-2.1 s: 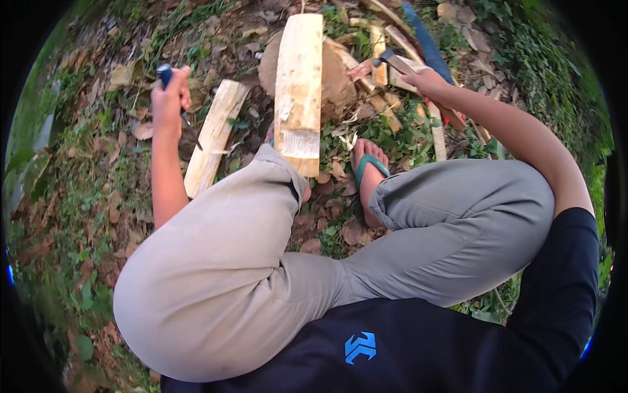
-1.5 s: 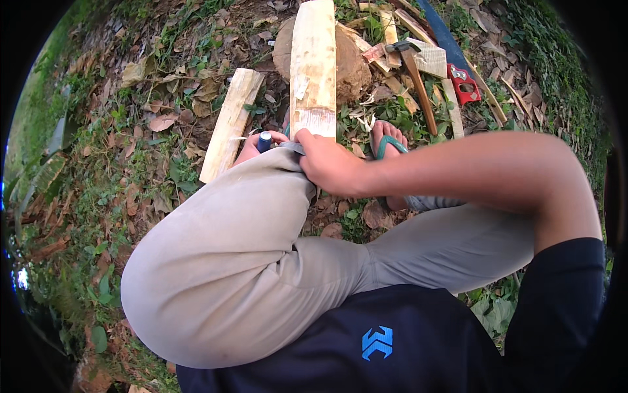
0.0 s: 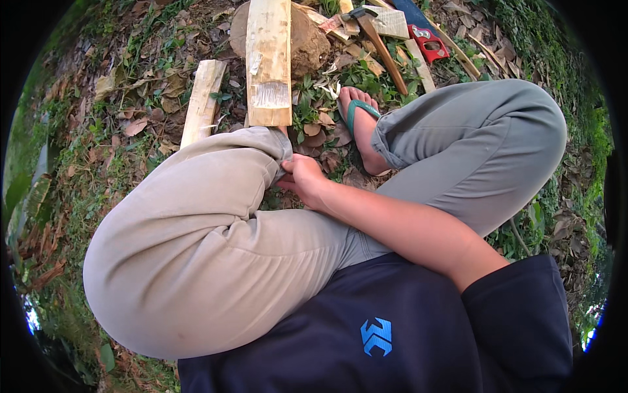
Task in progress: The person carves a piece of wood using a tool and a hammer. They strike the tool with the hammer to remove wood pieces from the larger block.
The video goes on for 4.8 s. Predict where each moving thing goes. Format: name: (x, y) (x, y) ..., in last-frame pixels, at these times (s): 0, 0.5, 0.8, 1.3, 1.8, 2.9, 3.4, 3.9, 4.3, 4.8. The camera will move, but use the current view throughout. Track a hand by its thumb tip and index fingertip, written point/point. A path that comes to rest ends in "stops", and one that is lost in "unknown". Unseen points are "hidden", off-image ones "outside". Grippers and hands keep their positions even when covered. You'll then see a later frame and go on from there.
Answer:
blue-handled chisel: hidden hidden hidden hidden (230, 124) (179, 112) (164, 136) (164, 154) (165, 165) (151, 176)
left hand: (234, 125)/(233, 123) (230, 122)/(229, 121) (229, 123)/(228, 121) (224, 123)/(223, 122) (219, 121)/(217, 120) (191, 101)/(190, 100) (176, 122)/(171, 122) (159, 145)/(156, 146) (174, 152)/(172, 153) (156, 157)/(155, 159)
right hand: (283, 158)/(275, 160) (298, 169)/(299, 171) (280, 181)/(279, 177) (297, 138)/(291, 146) (303, 102)/(304, 108) (288, 111)/(296, 116) outside unknown

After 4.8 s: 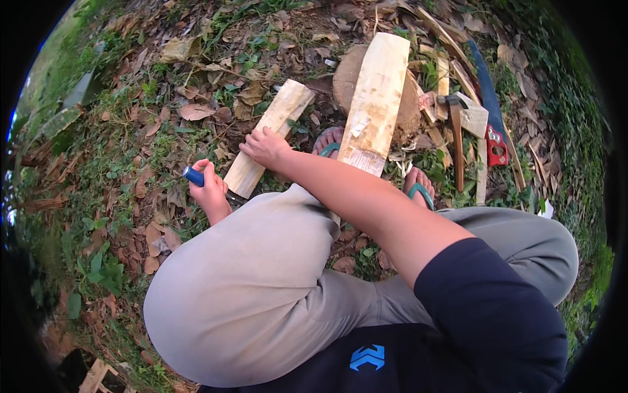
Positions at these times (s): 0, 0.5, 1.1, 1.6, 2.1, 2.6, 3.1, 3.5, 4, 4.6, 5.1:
blue-handled chisel: (197, 179) (151, 202) (150, 150) (150, 147) (158, 145) (174, 136) (212, 109) (195, 121) (293, 71) (325, 131) (329, 148)
long notched wooden plank: (377, 100) (377, 100) (377, 100) (377, 100) (377, 100) (377, 100) (377, 100) (377, 100) (366, 114) (389, 111) (388, 108)
short split log piece: (268, 136) (261, 121) (304, 193) (299, 238) (307, 233) (322, 234) (342, 222) (321, 205) (340, 206) stops
left hand: (210, 161)/(207, 162) (154, 180)/(152, 180) (167, 131)/(167, 125) (167, 130)/(165, 124) (177, 129)/(175, 123) (195, 120)/(192, 113) (238, 97)/(237, 92) (221, 108)/(220, 101) (320, 75)/(324, 70) (354, 143)/(350, 141) (356, 163)/(348, 161)
right hand: (254, 155)/(247, 148) (269, 137)/(246, 115) (335, 228)/(271, 189) (340, 251)/(282, 208) (337, 231)/(295, 199) (344, 229)/(308, 197) (352, 220)/(323, 182) (341, 208)/(306, 175) (378, 142)/(402, 106) (392, 131)/(406, 137) (393, 120)/(396, 134)

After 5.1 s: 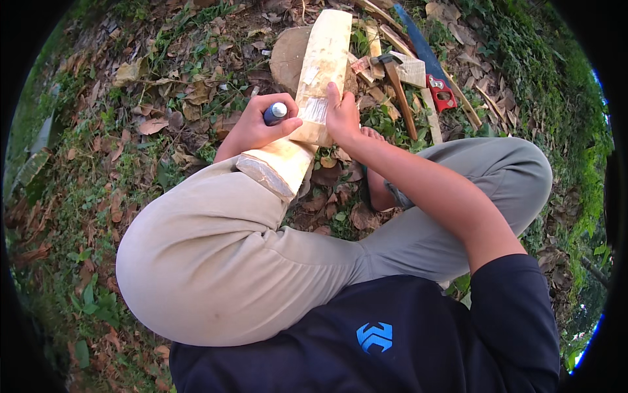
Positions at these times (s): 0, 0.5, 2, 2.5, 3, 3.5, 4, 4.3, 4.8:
blue-handled chisel: (274, 115) (291, 120) (316, 45) (313, 41) (304, 44) (315, 32) (324, 20) (334, 21) (313, 30)
wooden-handled hammer: (401, 95) (401, 95) (401, 95) (399, 89) (398, 89) (453, 28) hidden hidden outside
left hand: (300, 122)/(293, 122) (311, 129)/(306, 126) (313, 6)/(318, 7) (311, 18)/(319, 25) (293, 25)/(307, 32) (337, 27)/(333, 32) (347, 26)/(333, 17) (354, 30)/(340, 22) (337, 24)/(325, 26)
right hand: (330, 83)/(338, 98) (323, 82)/(326, 100) (418, 123)/(426, 112) (405, 119)/(414, 114) (405, 122)/(412, 115) (467, 62)/(464, 69) outside outside outside

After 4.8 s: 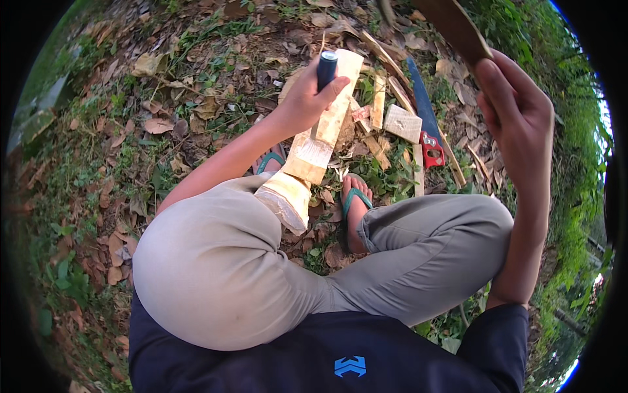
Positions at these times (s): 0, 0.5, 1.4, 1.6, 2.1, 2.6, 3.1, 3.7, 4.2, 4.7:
blue-handled chisel: (324, 84) (335, 88) (335, 84) (339, 85) (339, 89) (335, 97) (324, 115) stops
wooden-handled hammer: (463, 34) (449, 50) (458, 82) (468, 57) (431, 59) (453, 93) (473, 130) (476, 143) (473, 136) (470, 134)
left hand: (347, 83)/(336, 81) (358, 84)/(346, 80) (355, 84)/(348, 81) (359, 84)/(352, 80) (362, 85)/(350, 83) (358, 81)/(354, 71) stops
right hand: (478, 66)/(468, 56) (460, 69)/(455, 57) (436, 70)/(444, 83) (457, 58)/(443, 53) (436, 67)/(435, 59) (432, 57)/(428, 71) (429, 56)/(427, 73) (419, 59)/(415, 71) (420, 57)/(420, 76) (417, 60)/(415, 72)

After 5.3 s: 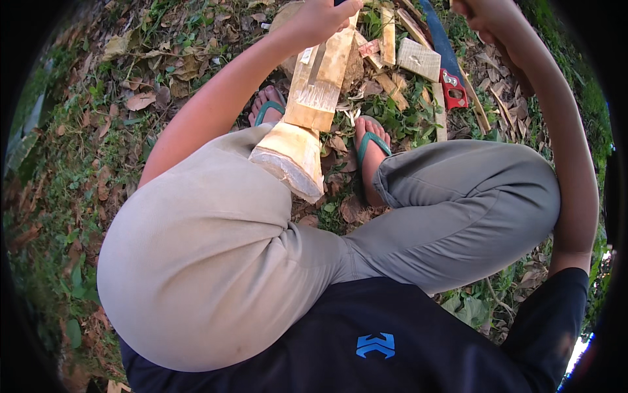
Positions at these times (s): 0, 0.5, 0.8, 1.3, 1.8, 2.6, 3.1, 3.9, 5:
blue-handled chisel: (323, 47) (319, 49) (316, 52) (318, 52) (319, 54) (331, 27) (329, 30) (324, 39) (314, 25)
wooden-handled hammer: (510, 65) (504, 76) (501, 75) (497, 65) (495, 66) (512, 88) (511, 90) (516, 79) (519, 17)
left hand: (356, 2)/outside (353, 6)/outside (351, 6)/outside (351, 8)/(345, 3) (347, 15)/(340, 10) (352, 18)/(345, 15) (350, 24)/(342, 24) (349, 34)/(342, 33) (342, 18)/(341, 25)

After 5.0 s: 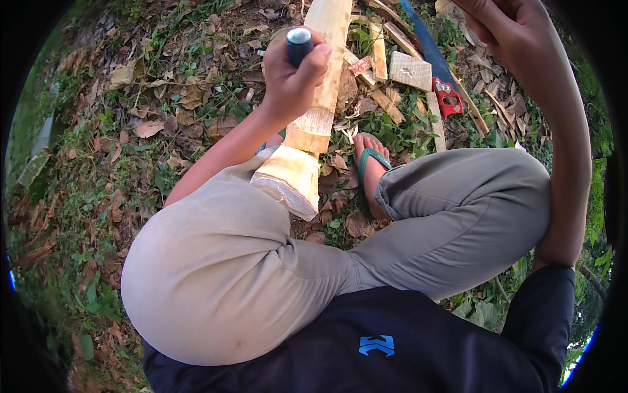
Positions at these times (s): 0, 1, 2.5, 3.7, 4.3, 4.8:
blue-handled chisel: (298, 55) (305, 47) (318, 50) (326, 57) stops
wooden-handled hammer: (481, 15) (429, 7) (429, 16) (433, 21) (455, 17) (453, 25)
left hand: (322, 46)/(323, 52) (330, 45)/(328, 49) (348, 29)/(334, 41) (352, 33)/(343, 43) (351, 33)/(342, 42) (358, 44)/(348, 48)
right hand: outside (430, 19)/outside (433, 11)/(427, 9) (420, 8)/(421, 2) outside (423, 2)/outside

